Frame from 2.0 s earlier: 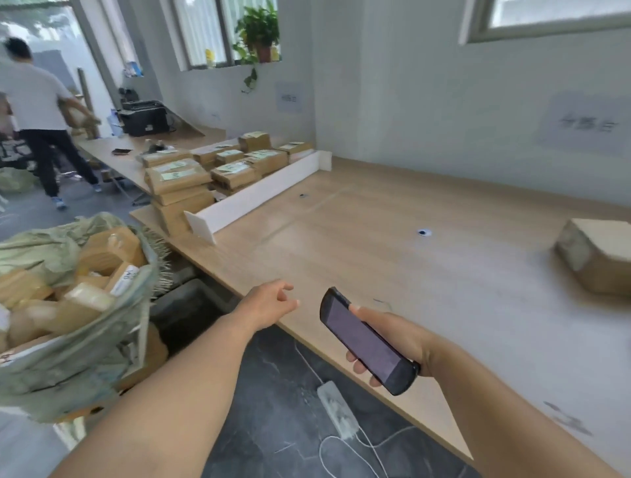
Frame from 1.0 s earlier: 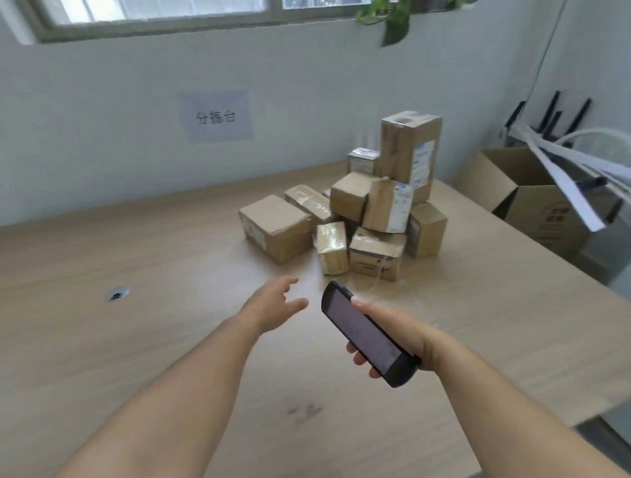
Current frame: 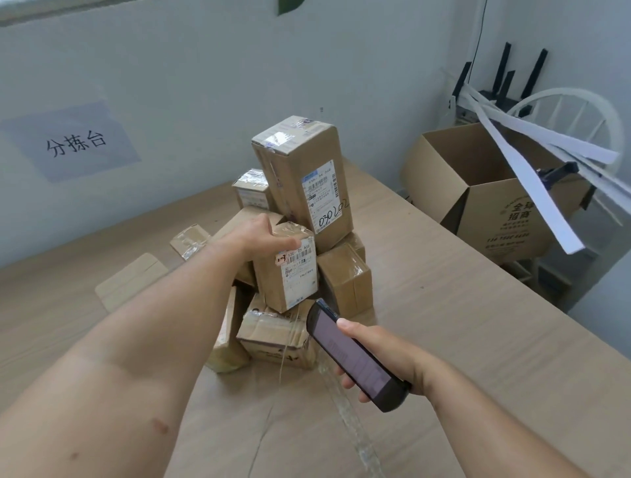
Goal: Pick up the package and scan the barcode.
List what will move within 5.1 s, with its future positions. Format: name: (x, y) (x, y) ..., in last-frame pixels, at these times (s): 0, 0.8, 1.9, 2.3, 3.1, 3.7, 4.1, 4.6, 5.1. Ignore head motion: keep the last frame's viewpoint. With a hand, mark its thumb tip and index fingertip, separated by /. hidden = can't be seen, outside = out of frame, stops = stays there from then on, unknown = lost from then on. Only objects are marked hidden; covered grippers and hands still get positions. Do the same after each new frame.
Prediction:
black handheld barcode scanner: (357, 355) outside outside outside outside hidden hidden hidden hidden
small taped box with blue-cornered label: (287, 268) (95, 414) outside outside outside hidden hidden hidden hidden
left hand: (298, 243)/(271, 237) (86, 461)/(58, 381) outside outside outside unknown
right hand: (333, 323)/(330, 356) outside outside outside unknown

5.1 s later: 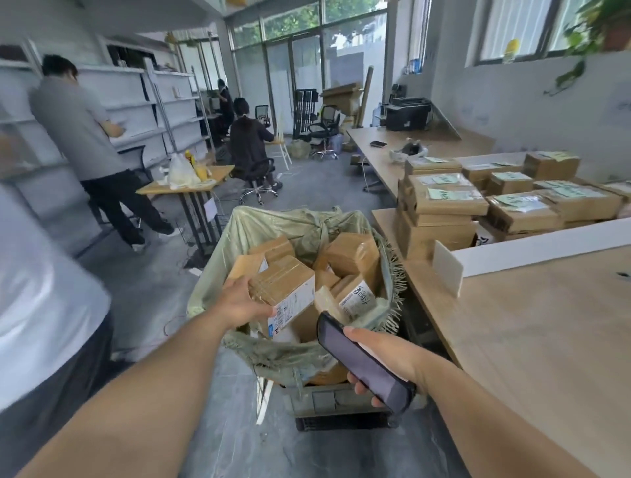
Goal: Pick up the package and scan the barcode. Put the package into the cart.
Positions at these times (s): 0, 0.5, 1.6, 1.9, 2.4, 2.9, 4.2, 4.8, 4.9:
black handheld barcode scanner: (366, 362) (373, 306) (429, 305) (541, 414) outside hidden hidden hidden hidden
small taped box with blue-cornered label: (284, 296) (300, 250) (300, 229) hidden hidden hidden hidden hidden hidden
left hand: (281, 310)/(258, 281) (299, 265)/(276, 247) (409, 255)/(411, 254) (492, 323)/(495, 317) outside unknown
right hand: (340, 332)/(350, 372) (356, 281)/(358, 311) (423, 277)/(415, 309) (542, 376)/(508, 396) unknown

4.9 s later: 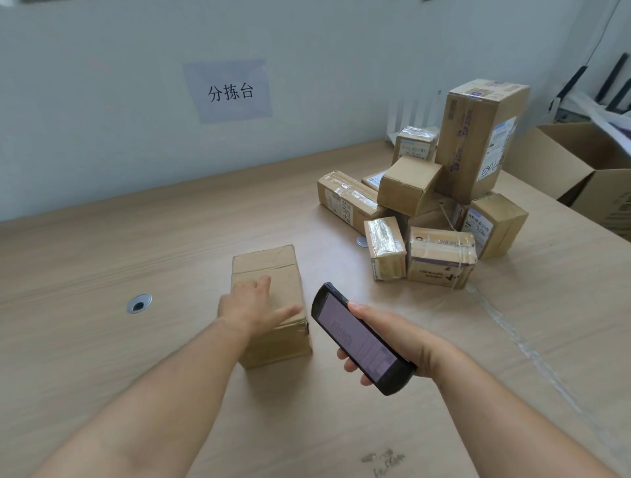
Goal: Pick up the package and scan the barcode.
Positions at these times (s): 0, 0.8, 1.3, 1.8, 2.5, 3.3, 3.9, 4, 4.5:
black handheld barcode scanner: (362, 338) (327, 387) (317, 409) (298, 403) (262, 444) outside outside outside outside
larger cardboard box with handwritten label: (270, 306) (223, 315) (226, 351) (230, 358) (189, 325) (106, 362) outside outside outside
left hand: (297, 306)/(266, 281) (216, 345)/(190, 307) (163, 354)/(176, 328) (227, 405)/(200, 331) (148, 372)/(144, 300) (55, 420)/(48, 332) outside outside outside
right hand: (343, 306)/(336, 339) (304, 355)/(300, 387) (288, 377)/(292, 408) (271, 372)/(274, 404) (224, 420)/(241, 443) outside outside outside outside

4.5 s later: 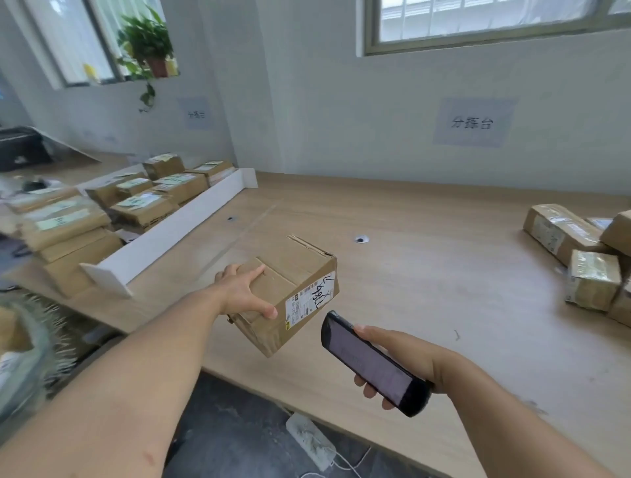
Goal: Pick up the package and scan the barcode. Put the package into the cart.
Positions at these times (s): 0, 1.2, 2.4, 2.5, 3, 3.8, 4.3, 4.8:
black handheld barcode scanner: (375, 364) outside outside outside (14, 381) (280, 413) (428, 440) (486, 357)
larger cardboard box with handwritten label: (285, 294) outside outside outside outside hidden hidden hidden
left hand: (269, 317)/(258, 264) outside outside outside outside (249, 332)/(258, 307) (380, 327)/(391, 298) (454, 281)/(468, 253)
right hand: (350, 329)/(346, 360) outside outside outside outside/(11, 400) (275, 371)/(262, 410) (420, 393)/(400, 416) (484, 316)/(465, 342)

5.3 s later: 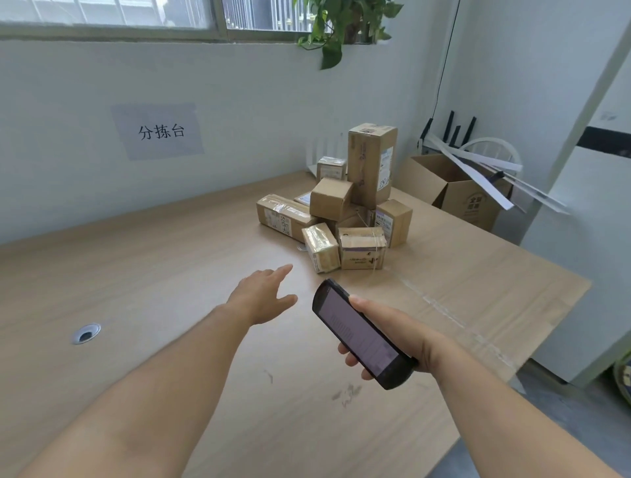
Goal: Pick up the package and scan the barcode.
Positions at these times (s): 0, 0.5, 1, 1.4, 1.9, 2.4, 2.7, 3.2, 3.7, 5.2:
black handheld barcode scanner: (364, 333) (385, 264) (377, 260) (356, 291) (348, 296) (345, 312) (348, 332) (329, 362) (256, 406) hidden
small box wrapped in shiny tape: (320, 247) (324, 239) (317, 254) (281, 291) (280, 297) (272, 296) (269, 293) (242, 314) (146, 403) hidden
left hand: (296, 291)/(290, 258) (336, 238)/(319, 226) (328, 245)/(309, 242) (276, 278)/(267, 277) (274, 303)/(259, 290) (264, 311)/(253, 302) (259, 307)/(249, 302) (229, 329)/(218, 320) (128, 435)/(110, 429) unknown
right hand: (347, 300)/(338, 331) (373, 241)/(365, 266) (365, 239)/(359, 264) (345, 268)/(336, 298) (335, 273)/(326, 305) (328, 290)/(327, 318) (327, 312)/(331, 345) (302, 340)/(312, 370) (220, 389)/(230, 421) unknown

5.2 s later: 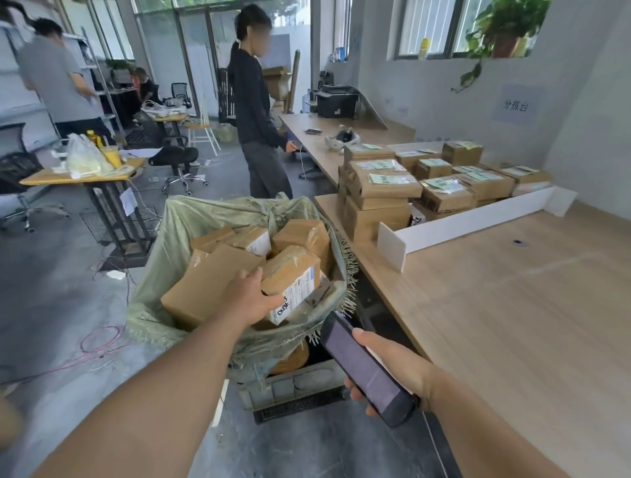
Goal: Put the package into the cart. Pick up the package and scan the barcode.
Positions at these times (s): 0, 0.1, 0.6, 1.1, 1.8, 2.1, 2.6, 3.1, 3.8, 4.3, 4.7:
black handheld barcode scanner: (368, 369) (369, 355) (397, 315) (422, 327) outside outside hidden hidden hidden hidden hidden
small box wrapped in shiny tape: (290, 283) (294, 276) (323, 269) (339, 255) (329, 292) hidden hidden hidden hidden hidden hidden
left hand: (283, 295)/(260, 267) (288, 286)/(266, 260) (313, 267)/(302, 255) (349, 270)/(345, 260) (488, 375)/(485, 355) outside unknown
right hand: (351, 334)/(347, 376) (352, 321)/(349, 360) (380, 289)/(378, 322) (408, 298)/(401, 335) outside outside unknown

